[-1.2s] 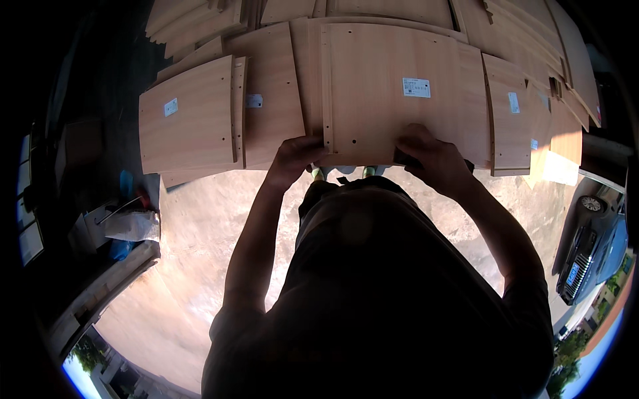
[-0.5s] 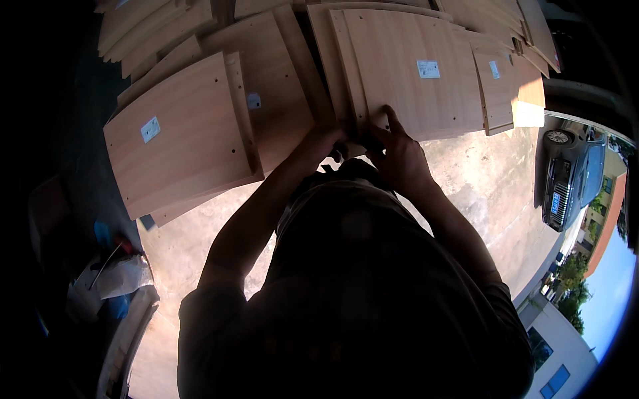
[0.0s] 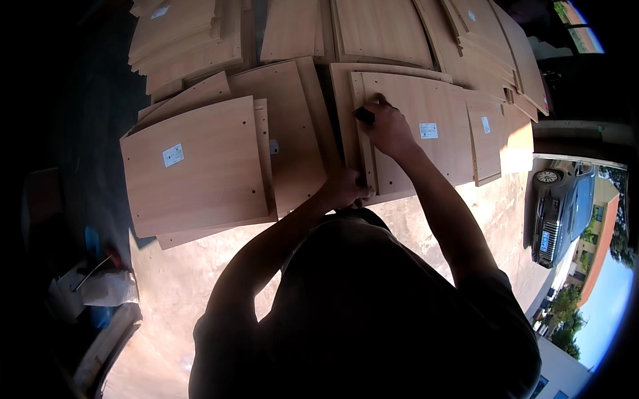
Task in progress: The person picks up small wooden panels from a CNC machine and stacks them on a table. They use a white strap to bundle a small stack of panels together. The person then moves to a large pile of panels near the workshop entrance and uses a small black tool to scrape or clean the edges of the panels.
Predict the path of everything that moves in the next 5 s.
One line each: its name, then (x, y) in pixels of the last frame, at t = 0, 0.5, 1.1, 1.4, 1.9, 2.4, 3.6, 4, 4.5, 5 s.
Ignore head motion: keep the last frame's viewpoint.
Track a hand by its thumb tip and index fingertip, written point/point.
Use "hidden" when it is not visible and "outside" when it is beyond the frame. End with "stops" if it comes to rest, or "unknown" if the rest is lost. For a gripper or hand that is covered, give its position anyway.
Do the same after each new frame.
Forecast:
small wooden panel with drilled edge strip: (413, 135) (401, 111) (474, 146) (430, 140) (417, 135) (414, 138) (429, 139) stops
flat black scraper tool: (367, 117) (444, 112) (488, 233) (461, 215) (449, 192) (464, 119) (400, 178) (383, 181) (395, 115) (462, 159)
left hand: (374, 193)/(366, 194) (336, 137)/(335, 136) (437, 181)/(466, 169) (381, 167)/(395, 132) (375, 163)/(374, 122) (372, 166)/(371, 125) (362, 164)/(374, 147) (373, 181)/(375, 146) (375, 181)/(374, 142) (380, 185)/(386, 152)
right hand: (363, 122)/(367, 112) (437, 104)/(445, 93) (498, 221)/(499, 216) (458, 215)/(470, 207) (446, 194)/(453, 187) (461, 125)/(462, 118) (405, 188)/(400, 168) (386, 189)/(387, 171) (396, 117)/(397, 107) (453, 154)/(462, 148)

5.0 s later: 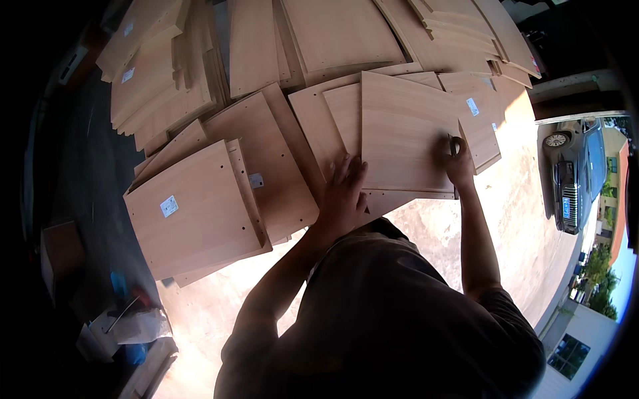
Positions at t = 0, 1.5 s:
small wooden panel with drilled edge strip: (409, 136) (351, 129)
flat black scraper tool: (453, 150) (473, 135)
left hand: (367, 197)/(365, 164) (337, 190)/(306, 170)
right hand: (442, 147)/(451, 137) (471, 143)/(474, 131)

